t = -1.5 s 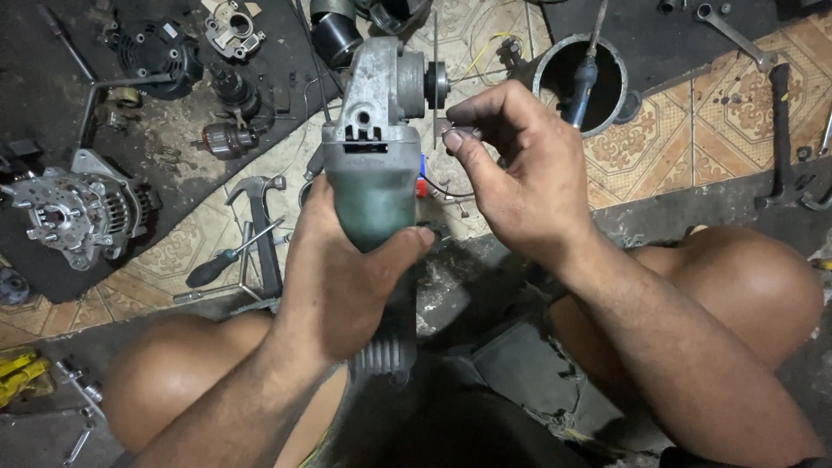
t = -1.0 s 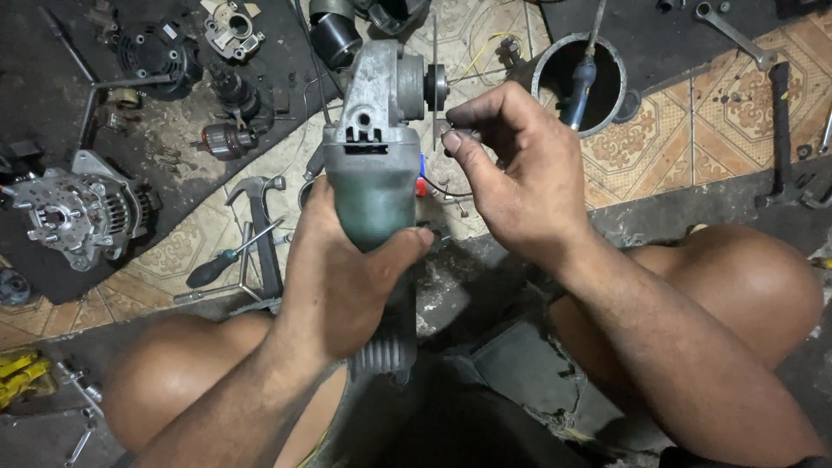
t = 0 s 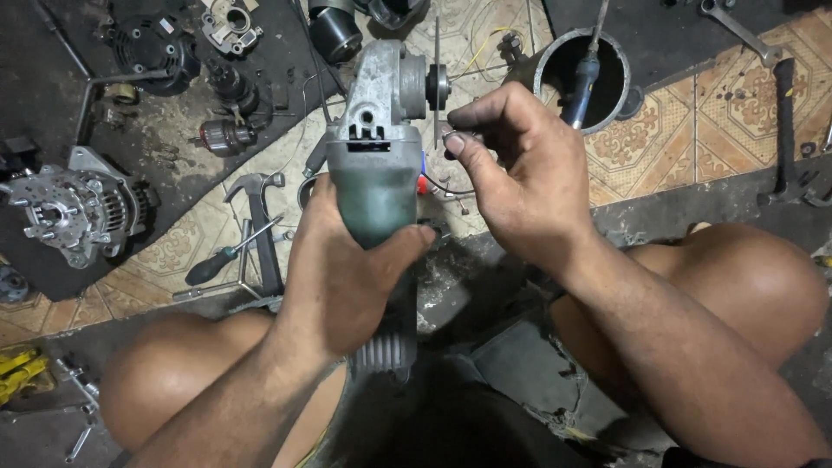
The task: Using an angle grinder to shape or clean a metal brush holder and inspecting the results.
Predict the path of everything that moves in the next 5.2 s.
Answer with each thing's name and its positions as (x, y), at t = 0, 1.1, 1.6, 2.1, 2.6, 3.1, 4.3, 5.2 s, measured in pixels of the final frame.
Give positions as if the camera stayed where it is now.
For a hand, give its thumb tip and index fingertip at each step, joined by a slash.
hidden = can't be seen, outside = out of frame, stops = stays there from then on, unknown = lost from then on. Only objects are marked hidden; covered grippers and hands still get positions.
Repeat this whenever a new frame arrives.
green angle grinder: (376, 182) (373, 182) (376, 182) (366, 182) (380, 185) (354, 164) (346, 161) (337, 165)
small carbon brush with wire: (447, 131) (447, 133) (443, 134) (442, 135) (450, 132) (457, 143) (448, 134) (439, 157)
left hand: (425, 234)/(401, 184) (422, 235)/(397, 186) (417, 225)/(384, 181) (412, 238)/(386, 182) (422, 230)/(390, 189) (396, 203)/(367, 157) (404, 205)/(362, 157) (393, 187)/(369, 162)
right hand: (456, 143)/(460, 132) (453, 146)/(461, 133) (452, 149)/(459, 134) (452, 151)/(458, 134) (458, 145)/(464, 131) (473, 156)/(453, 121) (461, 152)/(451, 134) (449, 170)/(448, 158)

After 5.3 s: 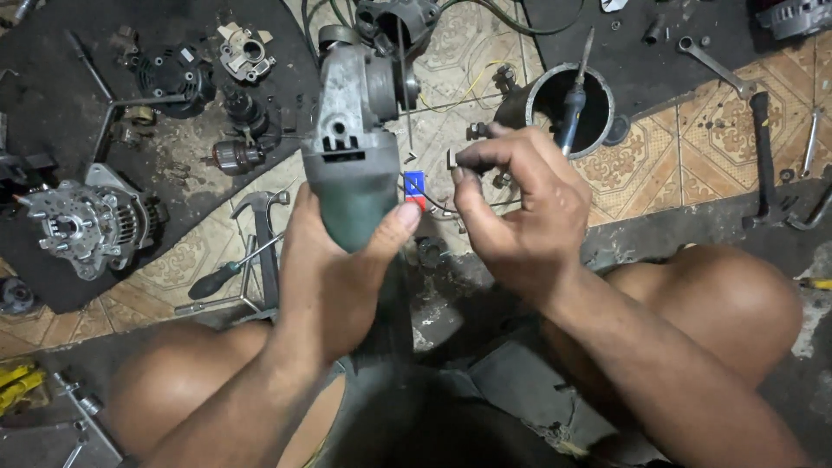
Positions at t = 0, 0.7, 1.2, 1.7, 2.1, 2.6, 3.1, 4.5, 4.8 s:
green angle grinder: (355, 189) (377, 198) (378, 199) (377, 198) (378, 196) (383, 194) (351, 156) (213, 177) (263, 281)
small carbon brush with wire: (452, 161) (450, 141) (451, 140) (449, 144) (448, 150) (446, 161) hidden (348, 238) (412, 196)
left hand: (405, 215)/(385, 187) (426, 232)/(405, 200) (427, 234)/(407, 200) (424, 232)/(406, 201) (425, 229)/(405, 202) (419, 214)/(408, 199) (398, 156)/(378, 175) (197, 183)/(223, 177) (249, 277)/(268, 271)
right hand: (463, 174)/(463, 165) (463, 157)/(459, 144) (463, 155)/(462, 141) (460, 158)/(456, 149) (462, 163)/(455, 152) (462, 183)/(459, 169) (416, 324)/(411, 290) (328, 266)/(331, 236) (413, 208)/(407, 197)

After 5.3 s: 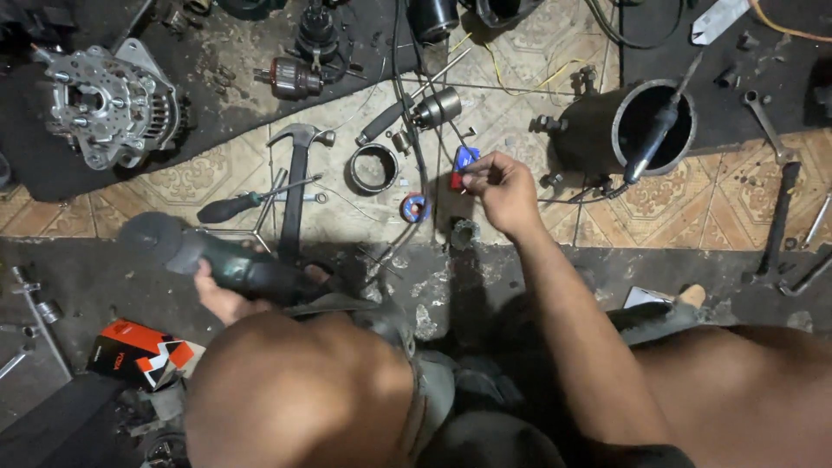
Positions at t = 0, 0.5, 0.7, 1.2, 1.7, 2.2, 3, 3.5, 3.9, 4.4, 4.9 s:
green angle grinder: (218, 260) (220, 267) (218, 265) (207, 288) (210, 287) (212, 285) hidden hidden hidden hidden hidden
small carbon brush with wire: (468, 174) (478, 185) (476, 198) (442, 205) (427, 215) (414, 239) (444, 199) (509, 217) (574, 235) (603, 242) (599, 246)
round metal brush holder plate: (463, 234) (463, 234) (463, 234) hidden hidden hidden (450, 217) (617, 264) (608, 236) (654, 249) (655, 244)
left hand: (203, 254)/(224, 248) (270, 329)/(260, 281) (360, 401)/(339, 392) (344, 358)/(318, 361) (312, 271)/(289, 237) (398, 233)/(400, 222) (428, 201)/(471, 195) (630, 253)/(679, 229) (551, 253)/(558, 215) (579, 258)/(598, 229) (574, 260)/(598, 242)
right hand: (467, 183)/(470, 172) (479, 198)/(478, 186) (467, 211)/(467, 195) (430, 226)/(438, 195) (425, 230)/(435, 204) (417, 249)/(416, 225) (444, 230)/(456, 194) (628, 273)/(599, 215) (636, 225)/(599, 166) (662, 241)/(638, 174) (654, 252)/(633, 180)

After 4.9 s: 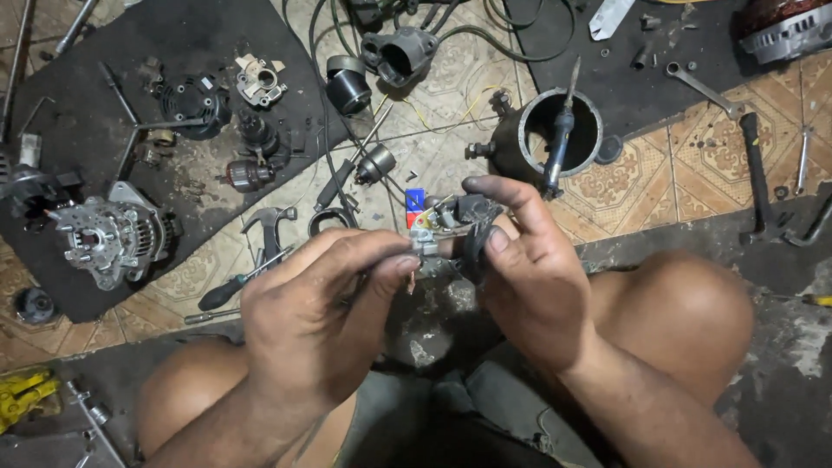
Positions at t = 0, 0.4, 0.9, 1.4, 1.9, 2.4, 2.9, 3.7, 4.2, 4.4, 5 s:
small carbon brush with wire: (417, 250) (413, 243) (383, 234) (350, 225) (428, 264) hidden hidden (431, 267) hidden hidden hidden
round metal brush holder plate: (455, 237) (454, 241) (463, 249) (507, 237) (470, 256) (477, 263) (474, 266) (483, 252) (481, 257) (474, 271) (475, 275)
left hand: (407, 266)/(407, 247) (406, 261)/(400, 241) (426, 278)/(416, 235) (340, 235)/(331, 210) (414, 280)/(419, 248) (414, 286)/(432, 264) (409, 299)/(418, 277) (439, 282)/(439, 258) (419, 283)/(435, 246) (421, 283)/(430, 256) (428, 288)/(430, 264)
right hand: (492, 240)/(476, 184) (481, 262)/(486, 197) (464, 285)/(503, 234) (536, 256)/(544, 189) (458, 298)/(461, 233) (475, 283)/(463, 233) (473, 280)/(466, 230) (481, 275)/(478, 215) (493, 298)/(471, 216) (478, 308)/(457, 232) (475, 301)/(459, 242)

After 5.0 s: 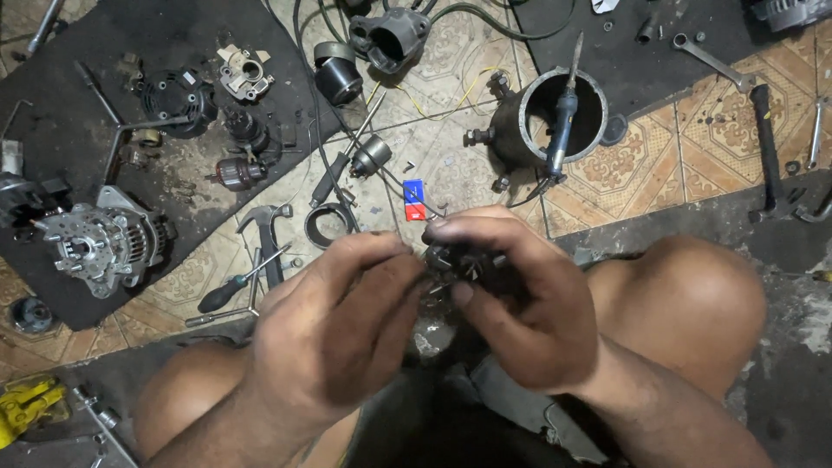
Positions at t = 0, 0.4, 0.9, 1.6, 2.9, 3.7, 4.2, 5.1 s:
round metal brush holder plate: (465, 269) (467, 263) (464, 265) (468, 260) (542, 237) (508, 315) (433, 335) (444, 247)
left hand: (417, 285)/(416, 261) (403, 287)/(413, 263) (401, 296)/(421, 267) (410, 326)/(450, 278) (361, 225)/(361, 216) (377, 220)/(371, 222) (369, 215)/(366, 221) (355, 197)/(356, 198)
right hand: (467, 296)/(446, 235) (476, 291)/(452, 230) (482, 298)/(446, 235) (488, 298)/(445, 219) (549, 227)/(516, 151) (517, 216)/(510, 163) (484, 255)/(470, 221) (452, 225)/(459, 217)

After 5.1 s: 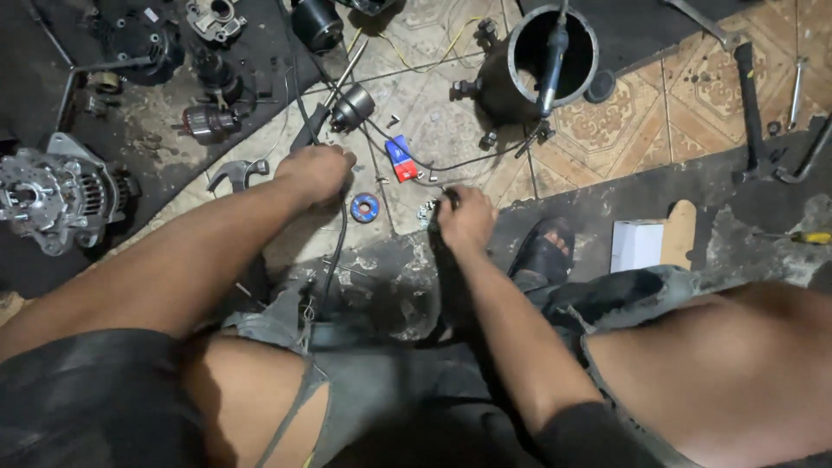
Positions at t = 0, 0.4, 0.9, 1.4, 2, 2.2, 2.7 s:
small carbon brush with wire: hidden hidden hidden hidden (441, 98) (448, 61) (354, 113)
round metal brush holder plate: (435, 212) (428, 234) stops
left hand: (342, 168)/(343, 170) (352, 199)/(351, 199) (386, 218)/(392, 205) (397, 193)/(388, 189) (416, 99)/(416, 92) (426, 76)/(418, 80) (310, 141)/(306, 131)
right hand: (444, 199)/(451, 191) (436, 191)/(441, 187) (408, 218)/(411, 198) (407, 195)/(406, 175) (441, 100)/(442, 77) (457, 82)/(466, 51) (369, 146)/(362, 39)

